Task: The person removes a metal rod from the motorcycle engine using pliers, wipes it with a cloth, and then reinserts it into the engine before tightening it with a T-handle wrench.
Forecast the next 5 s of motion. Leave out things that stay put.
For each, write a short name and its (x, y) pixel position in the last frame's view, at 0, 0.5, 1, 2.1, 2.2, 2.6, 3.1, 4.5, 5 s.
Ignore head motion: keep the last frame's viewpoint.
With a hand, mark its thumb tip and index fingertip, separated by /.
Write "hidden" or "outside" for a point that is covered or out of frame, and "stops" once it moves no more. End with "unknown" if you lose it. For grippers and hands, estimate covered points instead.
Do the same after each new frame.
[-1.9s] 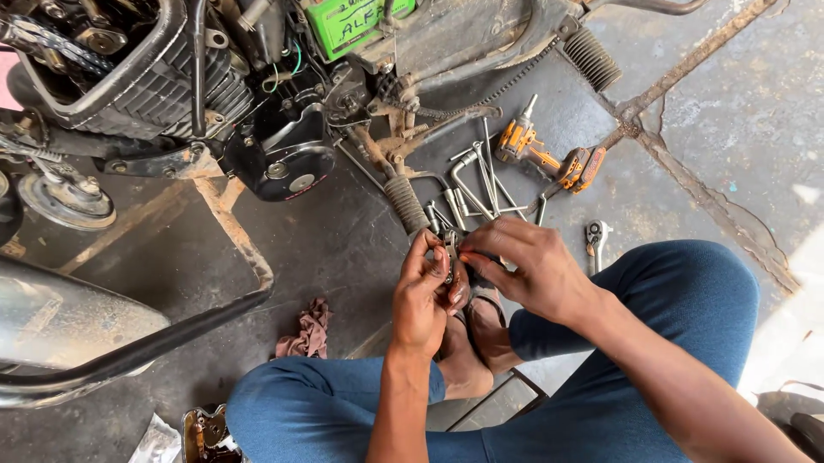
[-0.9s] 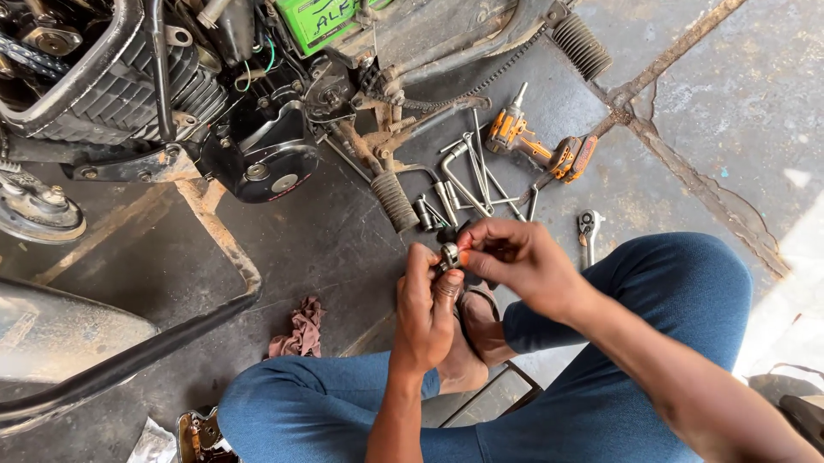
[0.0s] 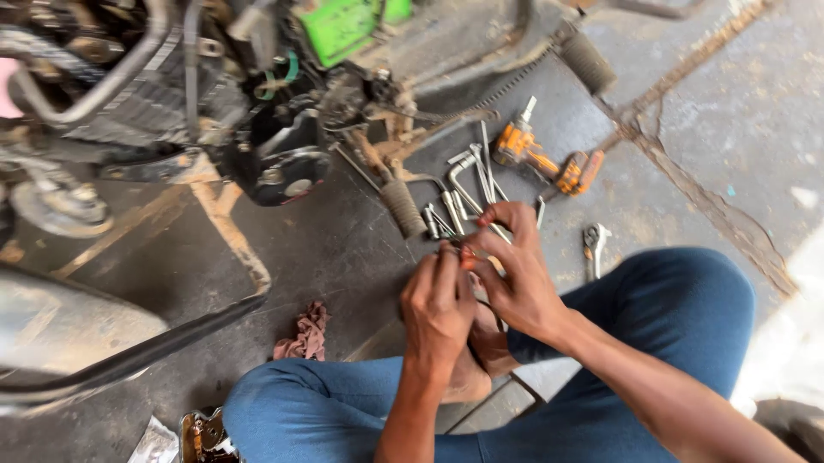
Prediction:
small metal roller cam follower: (456, 255) (427, 259) (400, 262) (564, 248) (669, 232) outside outside (810, 249) (812, 235)
black wiping cloth: (482, 273) (482, 273) (444, 287) (428, 303) stops
left hand: (461, 265)/(451, 241) (462, 277)/(444, 246) (418, 258)/(422, 249) (531, 257)/(578, 217) (639, 252)/(676, 206) outside outside (767, 256)/(799, 210) (783, 260)/(776, 222)
right hand: (471, 263)/(469, 251) (473, 292)/(467, 291) (461, 275)/(464, 259) (508, 266)/(511, 245) (593, 278)/(582, 288) (541, 239)/(529, 233) (521, 247)/(517, 235) (549, 216)/(581, 196) (530, 230)/(534, 199)

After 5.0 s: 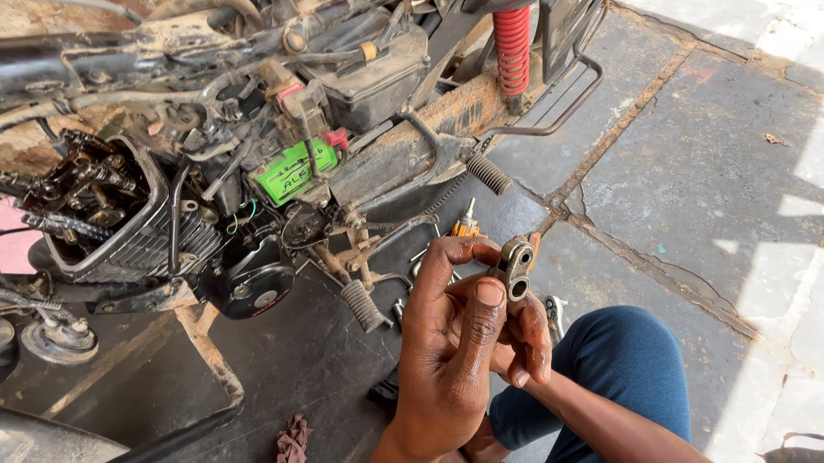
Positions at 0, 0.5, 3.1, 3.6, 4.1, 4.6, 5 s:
small metal roller cam follower: (515, 269) outside hidden hidden hidden hidden hidden
dark metal rocker arm with adjuster screw: hidden hidden hidden outside outside (303, 424) (364, 375)
black wiping cloth: (385, 391) (385, 391) (440, 284) (358, 366) stops
left hand: (494, 285)/(507, 265) outside outside outside outside (275, 454)/(247, 431) (338, 399)/(315, 370)
right hand: (459, 305)/(456, 279) (448, 352)/(441, 340) (445, 277)/(450, 285) (367, 390)/(353, 373) (369, 383)/(357, 374) (344, 414)/(342, 386) (397, 363)/(402, 343)

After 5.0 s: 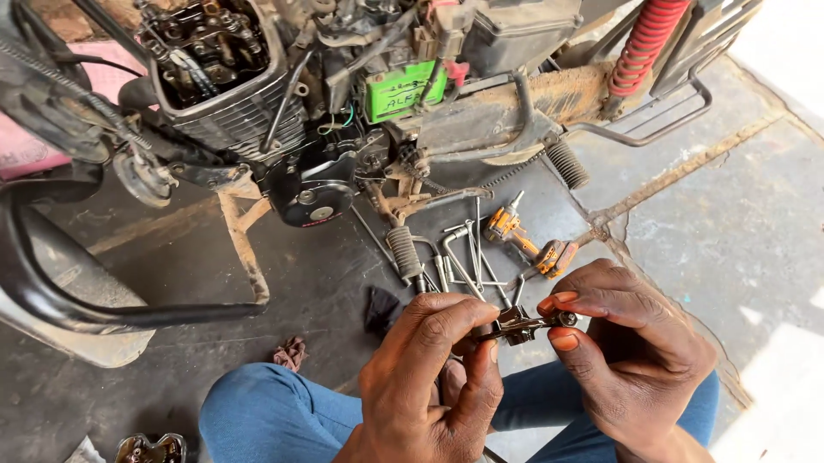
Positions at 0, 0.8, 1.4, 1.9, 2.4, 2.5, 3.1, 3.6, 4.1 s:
dark metal rocker arm with adjuster screw: (523, 324) (522, 298) hidden hidden hidden hidden hidden hidden hidden
short shiny metal rod: hidden hidden hidden (195, 55) (210, 54) (219, 51) (212, 49) (209, 71) (306, 230)
left hand: (491, 339)/(487, 301) (496, 314)/(497, 290) outside (209, 428)/(206, 429) (211, 438)/(203, 434) (211, 435)/(194, 429) outside/(150, 459) (219, 363)/(205, 346) (254, 262)/(250, 245)
right hand: (551, 324)/(564, 304) (552, 301)/(564, 281) (276, 120)/(294, 127) (186, 60)/(224, 80) (219, 61)/(244, 72) (226, 53)/(252, 71) (213, 59)/(246, 78) (219, 61)/(234, 106) (330, 225)/(346, 263)

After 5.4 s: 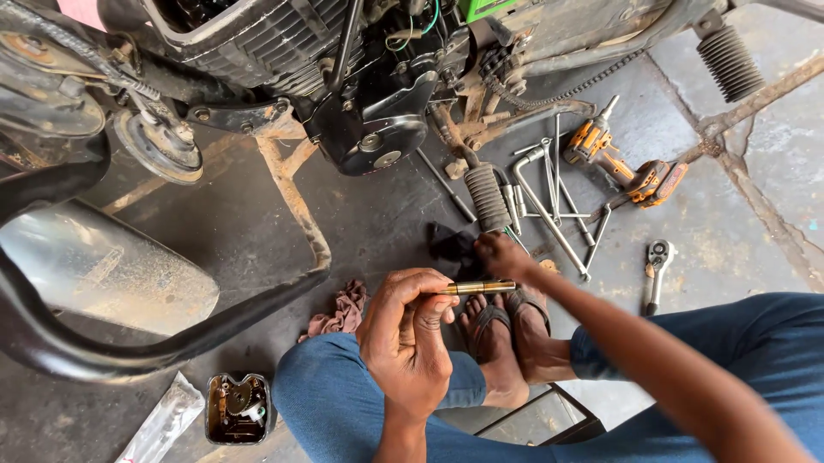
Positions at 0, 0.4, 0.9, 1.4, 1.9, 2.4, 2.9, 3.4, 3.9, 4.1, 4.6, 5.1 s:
short shiny metal rod: (479, 287) (502, 299) (523, 292) (543, 286) (560, 280) (544, 267) (574, 292) (523, 259) (534, 251) (542, 244) hidden hidden
black wiping cloth: (458, 247) (553, 268) (568, 306) (588, 323) (598, 306) (635, 301) (596, 286) (594, 344) (594, 344) (569, 330) (550, 295) (504, 345)
left hand: (440, 289)/(443, 278) (460, 295)/(468, 291) (521, 287)/(526, 283) (566, 285)/(538, 264) (553, 287)/(563, 292) (518, 262)/(525, 276) (561, 294)/(563, 291) (492, 248)/(496, 255) (496, 258)/(497, 263) (472, 278)/(473, 238) (517, 273)/(510, 258) (465, 245)/(480, 260)
right hand: (479, 248)/(481, 244) (587, 255)/(591, 255) (543, 303)/(541, 271) (566, 237)/(548, 257) (566, 219)/(565, 226) (656, 203)/(594, 221) (576, 232)/(552, 248) (626, 238)/(615, 225) (560, 264)/(557, 254) (573, 258)/(572, 254) (527, 286)/(526, 277) (502, 294)/(508, 288)

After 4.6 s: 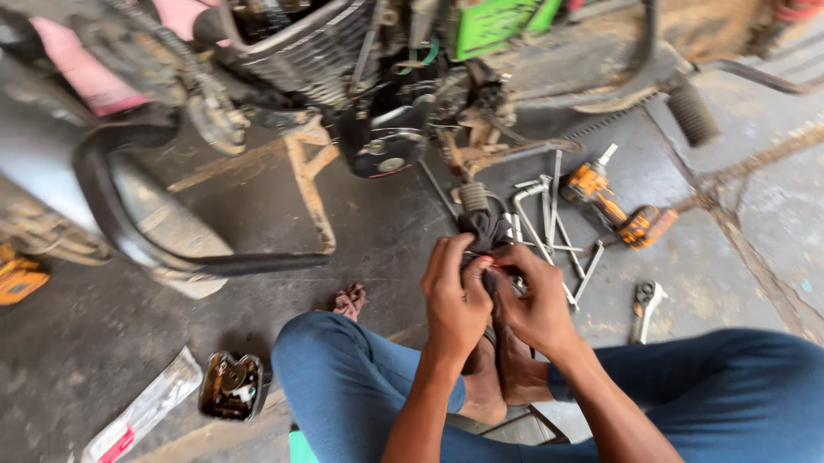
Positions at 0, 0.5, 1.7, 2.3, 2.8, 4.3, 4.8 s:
short shiny metal rod: hidden hidden (474, 253) (452, 273) (495, 274) (483, 301) (482, 303)
black wiping cloth: (482, 244) (458, 306) (469, 274) (436, 288) (442, 273) (457, 267) (460, 270)
left hand: (478, 254)/(473, 240) (445, 237)/(457, 253) (469, 254)/(467, 249) (403, 245)/(425, 263) (421, 268)/(436, 263) (454, 300)/(452, 287) (456, 305)/(453, 290)
right hand: (491, 273)/(490, 265) (470, 280)/(476, 275) (498, 250)/(498, 253) (477, 281)/(477, 278) (520, 275)/(529, 269) (512, 295)/(517, 290) (504, 303)/(516, 293)

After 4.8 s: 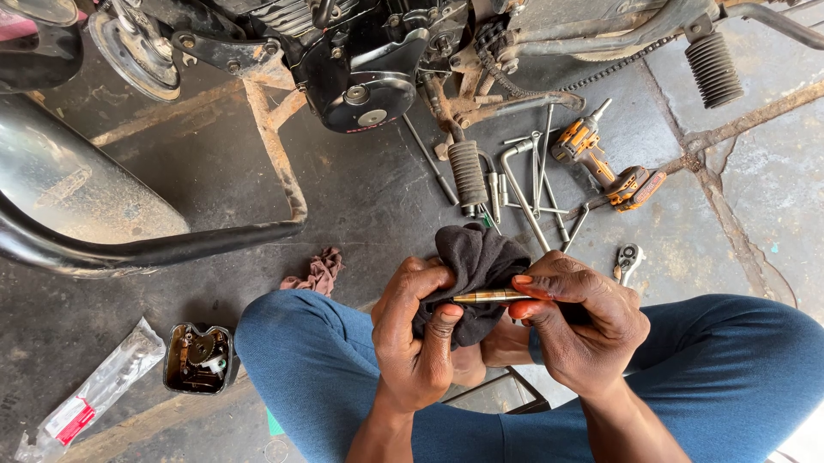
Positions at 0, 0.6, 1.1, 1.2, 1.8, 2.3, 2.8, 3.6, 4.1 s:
short shiny metal rod: (488, 296) (487, 299) (477, 310) (477, 306) (481, 307) (482, 306) (458, 277) outside outside
black wiping cloth: (474, 273) (474, 276) (466, 273) (466, 272) (468, 274) (469, 275) (454, 245) (347, 247) (333, 243)
left hand: (459, 301)/(453, 281) (459, 305)/(453, 284) (448, 313)/(440, 291) (449, 310)/(441, 289) (452, 312)/(445, 290) (453, 310)/(444, 287) (442, 251)/(437, 255) (302, 218)/(324, 250) (293, 217)/(319, 240)
right hand: (514, 297)/(528, 285) (513, 299)/(528, 300) (508, 309)/(520, 295) (511, 305)/(523, 294) (515, 310)/(532, 298) (515, 307)/(533, 298) (475, 295)/(482, 288) outside outside

